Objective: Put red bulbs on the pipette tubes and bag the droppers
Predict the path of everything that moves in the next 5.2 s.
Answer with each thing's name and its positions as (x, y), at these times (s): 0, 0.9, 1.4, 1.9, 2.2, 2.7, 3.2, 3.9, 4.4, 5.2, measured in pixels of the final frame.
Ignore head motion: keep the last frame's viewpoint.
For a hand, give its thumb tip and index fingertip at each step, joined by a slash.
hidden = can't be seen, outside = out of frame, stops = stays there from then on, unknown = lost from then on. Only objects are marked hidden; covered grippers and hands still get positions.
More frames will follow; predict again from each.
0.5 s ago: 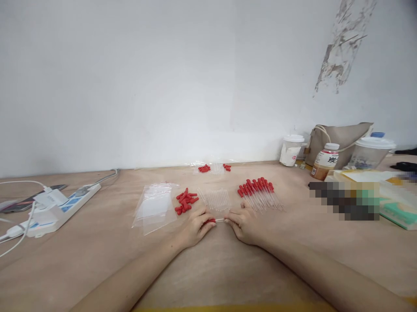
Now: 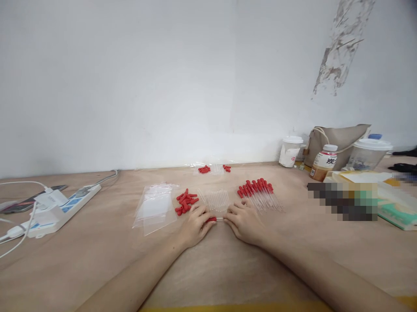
red rubber bulb: (212, 219) (236, 191) hidden hidden hidden hidden hidden hidden hidden hidden
clear pipette tube: (225, 219) (241, 201) hidden hidden hidden hidden hidden hidden hidden hidden
red rubber bulb: hidden hidden hidden (181, 210) (203, 210) (210, 215) (213, 223) stops
clear pipette tube: hidden hidden hidden (231, 191) (232, 200) (226, 216) (226, 222) (226, 224) stops
left hand: (213, 221)/(216, 218) (211, 219)/(213, 222) (191, 207)/(188, 202) (183, 204)/(182, 206) (205, 213)/(205, 211) (213, 219)/(216, 218) (214, 223)/(216, 226) (215, 225)/(216, 228) (216, 226)/(215, 229) (216, 226)/(216, 224)
right hand: (228, 219)/(227, 222) (238, 195)/(242, 201) (229, 198)/(231, 198) (232, 192)/(234, 195) (237, 202)/(232, 201) (233, 218)/(227, 218) (232, 222)/(226, 224) (231, 222)/(229, 227) (230, 224)/(230, 230) (226, 226)/(227, 231)

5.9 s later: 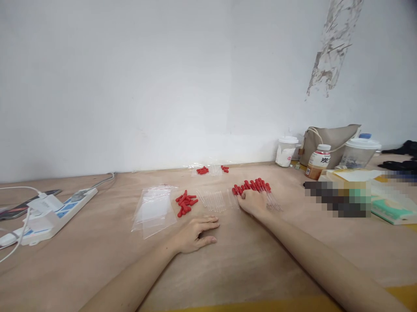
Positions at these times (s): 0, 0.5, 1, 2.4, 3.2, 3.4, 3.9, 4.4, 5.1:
red rubber bulb: hidden hidden hidden (209, 218) (211, 223) (211, 224) (211, 223) (222, 199) (238, 192)
clear pipette tube: hidden hidden hidden (224, 218) (224, 223) (223, 224) (223, 223) (234, 207) (245, 203)
left hand: (216, 241)/(223, 225) (216, 243)/(222, 225) (207, 221)/(208, 216) (212, 221)/(213, 220) (216, 225)/(215, 227) (215, 226)/(215, 228) (215, 225)/(215, 225) (208, 221)/(210, 206) (208, 223)/(214, 218)
right hand: (240, 195)/(243, 203) (235, 196)/(236, 198) (233, 197)/(236, 197) (231, 218)/(228, 220) (228, 221)/(227, 226) (227, 222)/(228, 228) (225, 223)/(226, 228) (236, 212)/(236, 219) (243, 193)/(247, 202)

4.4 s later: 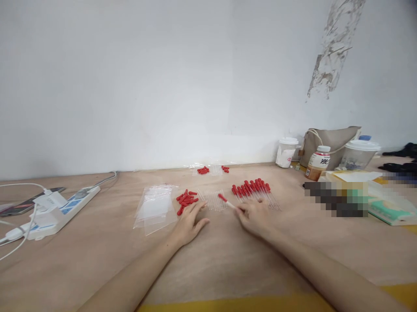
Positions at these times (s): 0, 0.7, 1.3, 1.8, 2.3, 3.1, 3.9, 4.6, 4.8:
red rubber bulb: (222, 198) (238, 191) hidden hidden hidden hidden hidden hidden hidden
clear pipette tube: (234, 206) (244, 203) hidden hidden hidden hidden hidden hidden hidden
red rubber bulb: hidden hidden hidden hidden (184, 202) (205, 212) (208, 214) (211, 221) (211, 221)
clear pipette tube: hidden hidden hidden (223, 195) (233, 205) (225, 210) (223, 214) (224, 219) (223, 219)
left hand: (208, 219)/(210, 204) (208, 221)/(214, 216) (208, 221)/(214, 218) (188, 204)/(186, 203) (192, 204)/(192, 204) (207, 214)/(209, 209) (210, 216)/(213, 214) (214, 222)/(214, 226) (214, 222)/(213, 226)
right hand: (235, 211)/(236, 217) (243, 193)/(247, 201) (226, 196)/(230, 199) (226, 194)/(230, 200) (237, 208)/(240, 212) (233, 212)/(226, 209) (228, 215)/(222, 215) (229, 216)/(222, 216) (228, 218)/(223, 220)

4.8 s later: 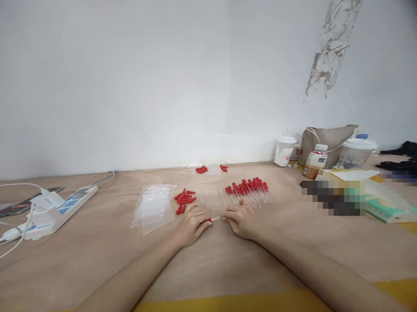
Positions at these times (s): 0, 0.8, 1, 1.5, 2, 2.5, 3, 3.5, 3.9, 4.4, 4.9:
red rubber bulb: (208, 220) (208, 219) (215, 217) (247, 187) hidden hidden hidden hidden hidden hidden hidden
red rubber bulb: hidden hidden hidden hidden hidden (181, 209) (207, 217) (207, 215) (208, 217) (211, 222) (209, 224)
clear pipette tube: hidden hidden hidden hidden hidden hidden (233, 200) (222, 216) (223, 218) (222, 221) (219, 224)
left hand: (211, 221)/(211, 225) (212, 222)/(212, 221) (208, 220)/(213, 212) (213, 237)/(220, 221) (213, 233)/(219, 220) (187, 209)/(182, 210) (208, 219)/(209, 218) (209, 217)/(210, 217) (211, 219)/(212, 218) (214, 223)/(213, 227) (213, 225)/(213, 227)
right hand: (225, 217)/(221, 219) (221, 219)/(223, 226) (231, 215)/(232, 220) (246, 189)/(250, 196) (232, 191)/(236, 196) (223, 194)/(225, 197) (234, 198)/(233, 200) (227, 217)/(221, 218) (227, 219)/(220, 219) (226, 220)/(222, 224) (222, 223)/(222, 228)

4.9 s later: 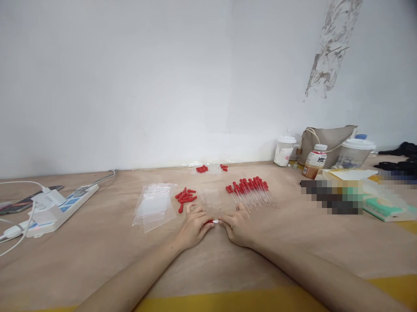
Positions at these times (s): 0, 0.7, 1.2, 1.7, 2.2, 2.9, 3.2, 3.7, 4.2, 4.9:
red rubber bulb: (210, 222) (234, 189) (234, 189) hidden hidden hidden hidden hidden hidden hidden
clear pipette tube: (220, 222) (240, 200) hidden hidden hidden hidden hidden hidden hidden hidden
red rubber bulb: hidden hidden hidden hidden (180, 205) (206, 213) (208, 214) (209, 218) (210, 220) (238, 187)
clear pipette tube: hidden hidden hidden hidden hidden (222, 212) (221, 213) (221, 217) (221, 219) (245, 200)
left hand: (214, 223)/(214, 225) (207, 219)/(212, 212) (207, 219)/(212, 216) (196, 210)/(194, 207) (183, 207)/(183, 203) (210, 216)/(210, 213) (210, 216)/(212, 213) (212, 218)/(212, 221) (212, 220)/(213, 222) (190, 206)/(191, 196)
right hand: (223, 221)/(222, 226) (240, 190)/(242, 199) (235, 193)/(240, 199) (221, 194)/(224, 197) (220, 198)/(221, 198) (232, 212)/(221, 211) (228, 214)/(221, 213) (229, 217)/(222, 220) (225, 219)/(222, 225) (245, 191)/(247, 199)

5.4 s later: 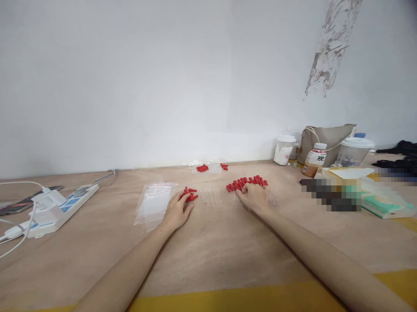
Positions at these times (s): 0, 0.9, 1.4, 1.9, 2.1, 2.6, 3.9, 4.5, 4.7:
red rubber bulb: hidden (194, 191) (204, 205) (207, 214) (208, 214) (209, 219) (230, 185) stops
clear pipette tube: hidden (217, 197) (226, 196) (222, 213) (222, 214) (221, 218) (235, 196) hidden hidden
left hand: (192, 204)/(194, 195) (196, 186)/(195, 183) (204, 207)/(207, 202) (209, 215)/(212, 215) (209, 215)/(213, 214) (212, 220)/(214, 220) (195, 209)/(196, 201) (193, 202)/(191, 192) (193, 191)/(190, 186)
right hand: (240, 190)/(245, 195) (218, 195)/(221, 196) (227, 197)/(224, 197) (228, 214)/(221, 214) (227, 215)/(220, 214) (226, 216)/(220, 218) (233, 189)/(236, 197) (227, 194)/(229, 197) (219, 197)/(221, 199)

